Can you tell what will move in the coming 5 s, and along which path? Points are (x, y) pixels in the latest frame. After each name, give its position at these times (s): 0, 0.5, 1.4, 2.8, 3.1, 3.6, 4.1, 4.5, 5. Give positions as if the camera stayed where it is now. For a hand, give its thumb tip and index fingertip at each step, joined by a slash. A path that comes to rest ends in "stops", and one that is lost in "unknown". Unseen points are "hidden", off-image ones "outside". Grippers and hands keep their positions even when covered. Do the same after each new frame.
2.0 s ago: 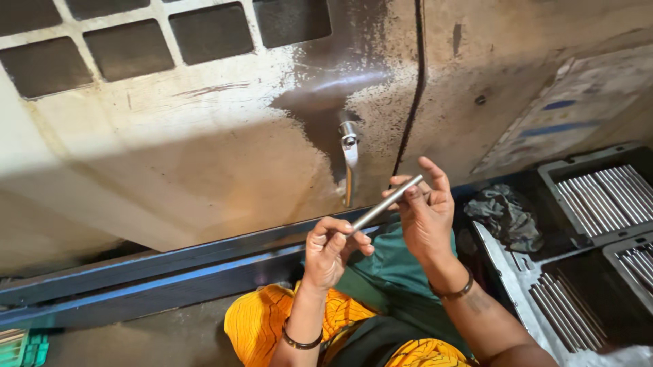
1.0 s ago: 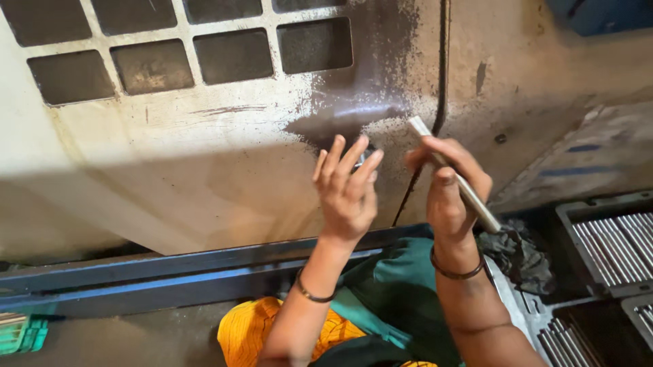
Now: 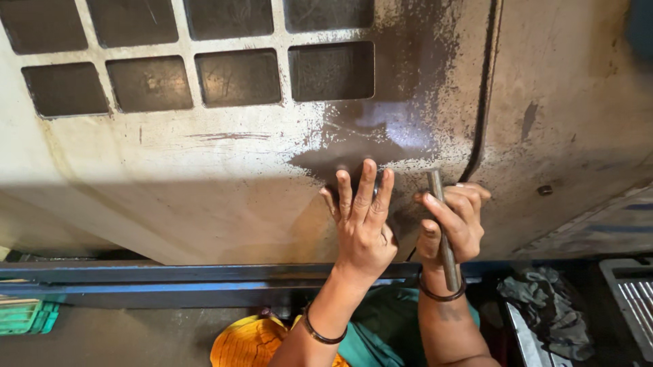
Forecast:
steel rod: (444, 230) (440, 231) (456, 232) (470, 247) stops
left hand: (373, 209)/(390, 171) (370, 211)/(389, 171) (375, 204)/(388, 170) (399, 202)/(388, 172) stops
right hand: (424, 223)/(425, 197) (418, 220)/(421, 196) (433, 214)/(433, 197) (443, 230)/(421, 221) (438, 231)/(417, 223) (434, 227)/(417, 222) stops

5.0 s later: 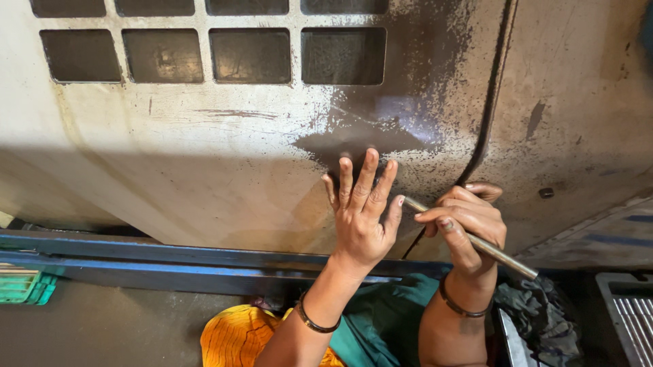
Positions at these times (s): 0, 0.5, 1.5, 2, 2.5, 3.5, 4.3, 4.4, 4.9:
steel rod: (469, 238) (467, 232) (463, 230) (464, 228) (461, 228) (460, 226) (483, 215) stops
left hand: (399, 195)/(395, 163) (393, 195)/(409, 173) (388, 193)/(412, 175) (391, 192)/(409, 173) (389, 192)/(410, 173) (384, 195)/(408, 172) (380, 199)/(407, 176) stops
right hand: (438, 218)/(421, 215) (443, 216)/(424, 202) (433, 217)/(424, 200) (434, 212)/(425, 196) (432, 213)/(421, 198) (430, 208)/(422, 194) (473, 207)/(513, 174) stops

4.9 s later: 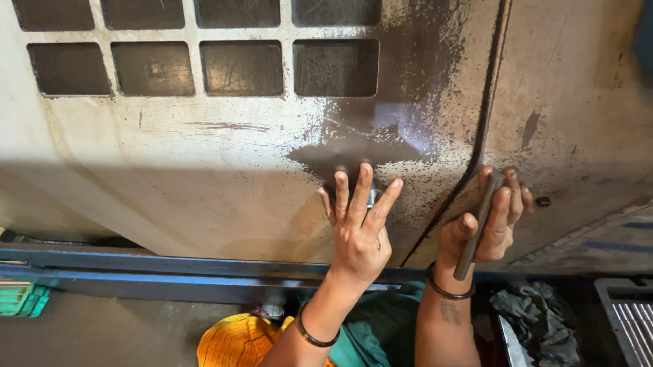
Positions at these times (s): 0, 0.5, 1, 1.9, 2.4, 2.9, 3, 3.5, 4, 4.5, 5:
steel rod: (477, 225) (478, 227) (479, 227) (480, 227) (478, 228) (462, 230) (462, 233) (461, 231) (457, 233) stops
left hand: (374, 208)/(401, 183) (373, 207)/(400, 184) (373, 210)/(402, 185) (372, 210)/(401, 186) (372, 211)/(402, 186) (376, 210)/(403, 184) (376, 209)/(403, 184) (377, 215)/(406, 193) (376, 224)/(409, 203) (375, 226)/(390, 193) (375, 223)/(390, 193)
right hand: (471, 218)/(506, 185) (472, 217)/(506, 186) (472, 219)/(507, 185) (473, 219)/(507, 184) (472, 219)/(506, 185) (455, 217)/(478, 191) (454, 219)/(477, 193) (448, 218)/(479, 193) (437, 221)/(480, 198) stops

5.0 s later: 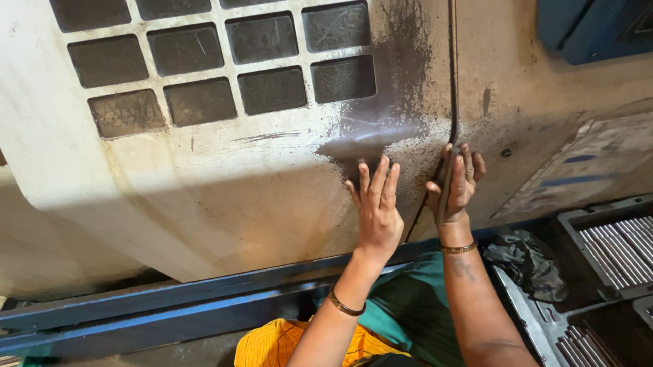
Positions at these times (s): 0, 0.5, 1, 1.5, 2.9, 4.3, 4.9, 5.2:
sliding machine door with grid window: (265, 138) (265, 138) (256, 140) (252, 142) stops
left hand: (385, 196)/(395, 166) (384, 197)/(396, 168) (377, 199)/(388, 170) (375, 200)/(386, 172) stops
right hand: (430, 182)/(459, 157) (440, 180)/(467, 151) (428, 179)/(455, 155) (426, 181)/(447, 155) (423, 179)/(443, 155) unknown

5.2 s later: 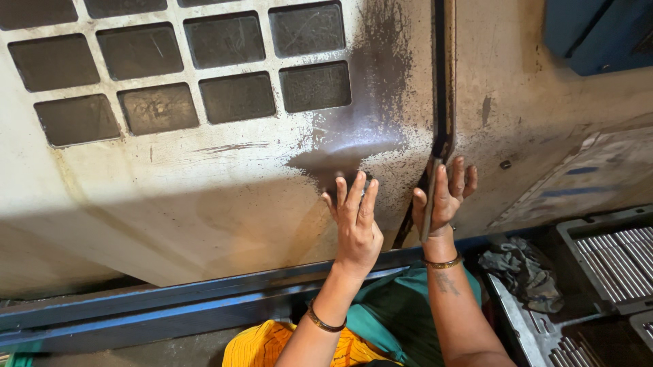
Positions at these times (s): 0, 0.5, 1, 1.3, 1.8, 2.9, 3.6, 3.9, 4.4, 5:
steel rod: (430, 200) (429, 200) (427, 200) (423, 200) (426, 200) (428, 201) (433, 203) (436, 210) (371, 176) (294, 105)
sliding machine door with grid window: (231, 149) (230, 149) (230, 148) (231, 149) (232, 149) (225, 147) (141, 163) (84, 176) outside outside
left hand: (362, 208)/(374, 183) (362, 207)/(375, 183) (362, 208)/(374, 183) (362, 208)/(374, 183) (362, 208)/(374, 182) (358, 208)/(367, 185) (280, 215)/(283, 194) (237, 225)/(238, 202) (169, 237)/(164, 209) (145, 247)/(137, 217)
right hand: (417, 190)/(440, 165) (417, 189)/(439, 166) (413, 190)/(435, 166) (406, 190)/(430, 167) (412, 190)/(435, 164) (415, 189)/(437, 167) (419, 190)/(440, 166) (419, 198)/(441, 167) (359, 160)/(339, 146) (286, 90)/(277, 86)

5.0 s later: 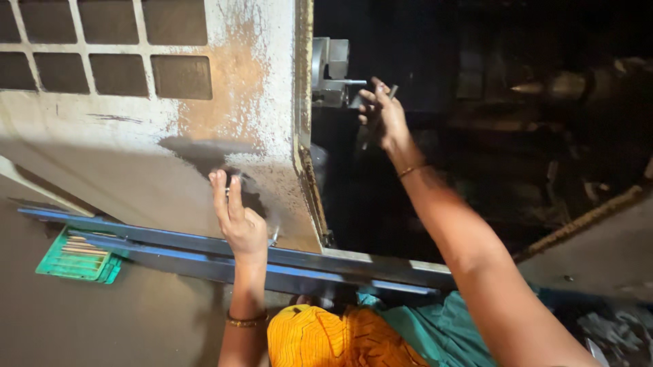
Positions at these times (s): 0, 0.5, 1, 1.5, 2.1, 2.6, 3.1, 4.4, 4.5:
steel rod: (386, 102) (390, 88) (374, 82) (368, 78) (341, 81) (340, 82) (342, 82) (344, 90) (344, 90)
steel rod: (347, 82) (373, 92) (361, 96) (355, 95) (352, 93) (349, 101) (351, 103) (354, 124) (363, 142)
left hand: (235, 207)/(235, 178) (235, 203)/(233, 176) (234, 204)/(233, 175) (234, 206)/(233, 176) (232, 205)/(232, 178) (229, 203)/(230, 175) (230, 203)/(231, 175) (231, 196)/(232, 172) (230, 193)/(232, 170)
right hand: (381, 86)/(372, 81) (419, 74)/(397, 71) (404, 66)/(376, 76) (388, 57)/(363, 72) (340, 94)/(372, 81) (327, 98)/(363, 80) (327, 100)/(364, 81) (333, 121)/(365, 96) (347, 142)/(363, 124)

